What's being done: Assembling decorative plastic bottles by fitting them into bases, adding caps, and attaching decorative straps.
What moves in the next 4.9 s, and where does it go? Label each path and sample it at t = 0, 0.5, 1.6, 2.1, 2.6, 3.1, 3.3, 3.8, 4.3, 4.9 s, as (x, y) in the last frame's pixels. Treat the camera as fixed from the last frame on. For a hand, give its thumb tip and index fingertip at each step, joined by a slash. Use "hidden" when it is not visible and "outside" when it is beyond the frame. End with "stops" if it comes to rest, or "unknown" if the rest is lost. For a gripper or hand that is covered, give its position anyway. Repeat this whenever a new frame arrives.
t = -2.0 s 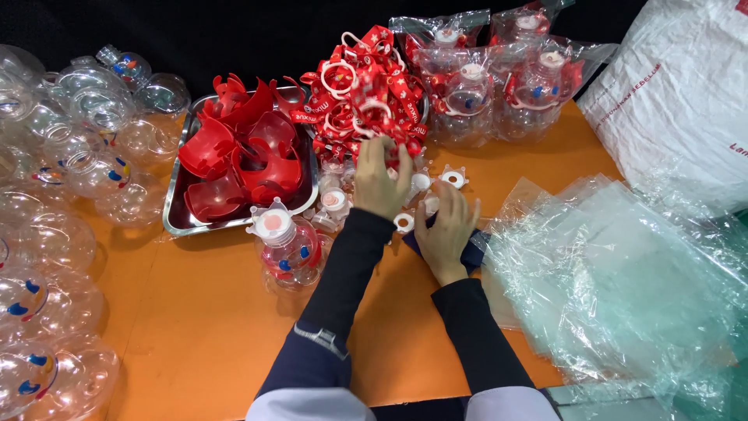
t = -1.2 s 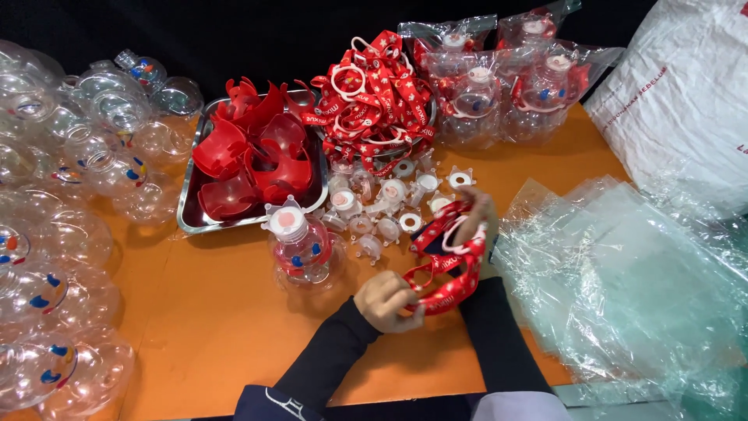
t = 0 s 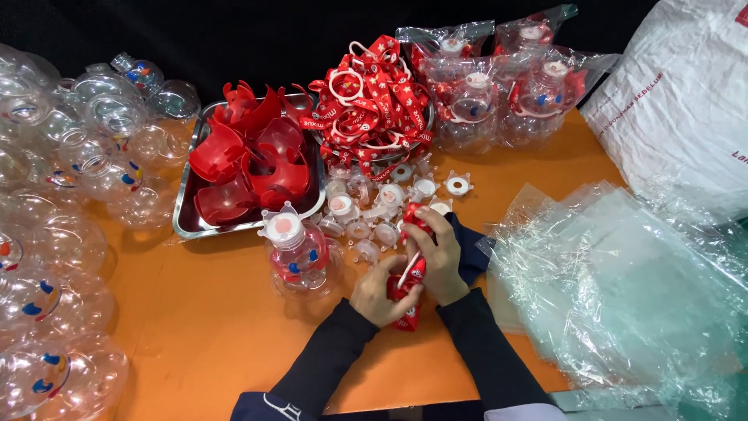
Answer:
red lanyard strap with white ring: (410, 275) (413, 269) (402, 263) (416, 258) (407, 262) (445, 248) (440, 249) (456, 247) (459, 255) (439, 273)
left hand: (419, 286)/(406, 256) (415, 285)/(408, 269) (358, 270)/(365, 254) (405, 269)/(384, 244) (396, 273)/(382, 252) (395, 281)/(389, 270) (377, 276)/(371, 265) (375, 266)/(380, 265) (380, 276)/(388, 268) (436, 323)/(421, 264)
right hand: (411, 227)/(404, 225) (402, 227)/(404, 223) (416, 244)/(410, 203) (423, 226)/(417, 217) (410, 231)/(407, 219) (504, 202)/(501, 189) (505, 201)/(498, 190) (534, 207)/(512, 200) (538, 207)/(512, 204) (479, 206)/(449, 213)

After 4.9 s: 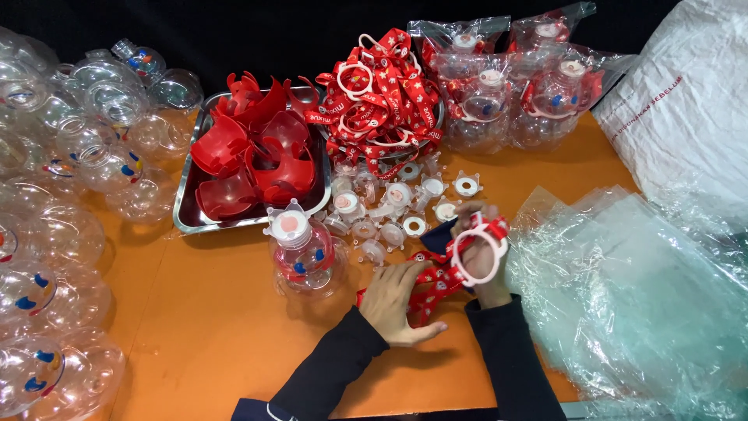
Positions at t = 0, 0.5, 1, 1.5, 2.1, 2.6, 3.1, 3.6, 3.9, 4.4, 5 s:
red lanyard strap with white ring: (450, 275) (412, 272) (425, 258) (422, 266) (425, 269) (425, 264) (426, 257) (430, 259) (430, 273) stops
left hand: (445, 326)/(432, 264) (414, 297)/(402, 258) (382, 279)/(381, 242) (419, 276)/(409, 227) (425, 270)/(421, 252) (422, 267)/(414, 253) (420, 265)/(410, 252) (428, 270)/(417, 261) (418, 265)/(406, 251) (427, 273)/(419, 255) (425, 274)/(419, 258)
right hand: (494, 207)/(462, 214) (420, 245)/(421, 226) (462, 236)/(454, 218) (424, 261)/(419, 239) (437, 249)/(434, 244) (426, 240)/(427, 235) (432, 233)/(447, 253) (444, 222)/(457, 249) (435, 248)/(418, 241) (428, 245)/(424, 253) (442, 220)/(435, 223)

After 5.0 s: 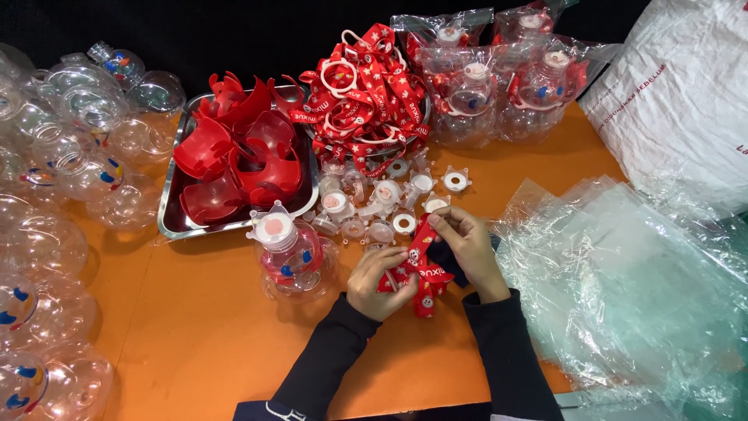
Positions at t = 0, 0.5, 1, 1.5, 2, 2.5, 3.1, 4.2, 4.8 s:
red lanyard strap with white ring: (418, 271) (416, 273) (421, 265) (422, 265) (436, 251) (436, 266) (440, 241) (440, 263) (420, 278)
left hand: (416, 270)/(408, 255) (411, 267)/(403, 250) (415, 269)/(399, 245) (411, 277)/(392, 233) (379, 262)/(380, 251) (440, 298)/(415, 242) (368, 265)/(361, 253) (385, 312)/(384, 280) (422, 261)/(415, 227)
right hand: (431, 215)/(424, 219) (407, 270)/(397, 225) (435, 236)/(427, 233) (453, 229)/(446, 227) (519, 201)/(509, 199) (465, 227)/(453, 230) (519, 192)/(508, 191) (502, 199)/(501, 205) (410, 248)/(403, 239)

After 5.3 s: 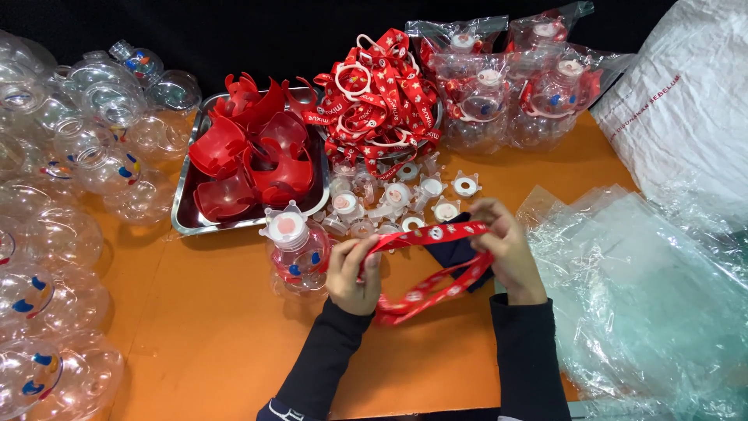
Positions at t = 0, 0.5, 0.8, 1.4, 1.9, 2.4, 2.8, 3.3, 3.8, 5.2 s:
red lanyard strap with white ring: (427, 263) (444, 242) (446, 249) (427, 258) (438, 259) (434, 269) (439, 263) (424, 270) (421, 274) (468, 227)
clear snowman bottle with crown cap and red base: (300, 254) (300, 254) (300, 254) (300, 254) (300, 254) (300, 254) (300, 254) (300, 254) (300, 254) (412, 286)
left hand: (371, 254)/(376, 237) (365, 262)/(369, 243) (362, 271)/(363, 251) (373, 273)/(373, 260) (422, 267)/(415, 261) (427, 277)/(411, 249) (424, 281)/(411, 244) (423, 280)/(413, 245) (436, 278)/(415, 252) (445, 299)/(382, 261)
right hand: (473, 239)/(471, 207) (530, 215)/(525, 211) (533, 217)/(518, 205) (485, 216)/(499, 199) (411, 252)/(395, 241) (434, 232)/(447, 255) (467, 209)/(471, 242) (420, 237)/(417, 234) (407, 245)/(406, 253) (513, 194)/(500, 192)

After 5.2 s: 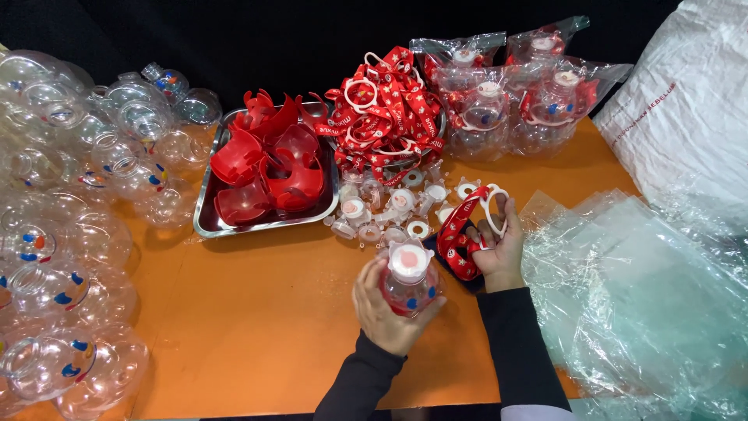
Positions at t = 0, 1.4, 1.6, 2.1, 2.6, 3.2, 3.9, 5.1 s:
red lanyard strap with white ring: (467, 232) (414, 245) (411, 246) (411, 250) (409, 262) (415, 267) (418, 274) (423, 274)
left hand: (443, 298)/(383, 262) (400, 289)/(364, 232) (415, 272)/(393, 204) (421, 270)/(409, 224) (424, 289)/(403, 240) (422, 270)/(404, 243) (384, 254)/(393, 252) (392, 250)/(394, 270)
right hand: (510, 200)/(497, 198) (437, 207)/(417, 199) (429, 207)/(413, 200) (437, 215)/(420, 210) (435, 230)/(418, 228) (432, 224)/(419, 244) (450, 246)/(451, 262) (446, 247)/(452, 274)

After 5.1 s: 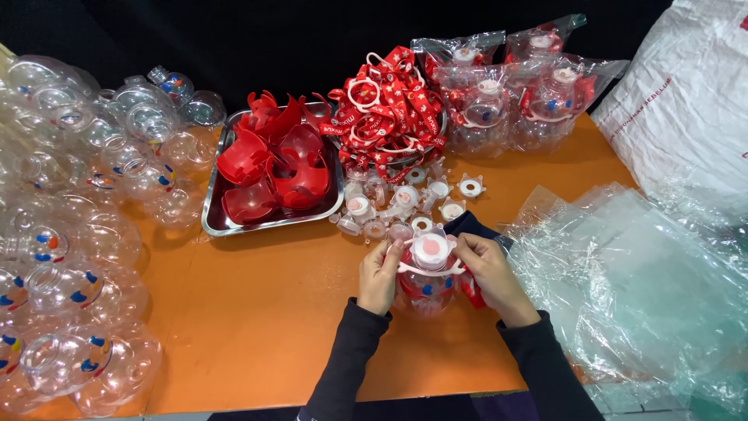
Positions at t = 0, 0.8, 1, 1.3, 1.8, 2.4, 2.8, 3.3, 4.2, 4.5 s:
red lanyard strap with white ring: (428, 267) (426, 272) (427, 273) (425, 274) (428, 276) (429, 281) (424, 277) (423, 280) (422, 290) (422, 295)
left hand: (397, 243)/(399, 263) (390, 257)/(393, 279) (392, 260)/(397, 279) (388, 261)/(392, 279) (390, 262)/(394, 277) (428, 297)/(411, 242) (440, 302)/(406, 239) (407, 294)/(411, 241) (423, 277)/(415, 247) (419, 296)/(411, 246)
right hand: (450, 240)/(456, 265) (459, 241)/(464, 268) (457, 246)/(460, 272) (457, 253)/(461, 275) (459, 255)/(459, 275) (458, 253)/(452, 262) (466, 250)/(459, 242) (426, 307)/(452, 257) (429, 311)/(445, 297) (428, 314)/(448, 301)

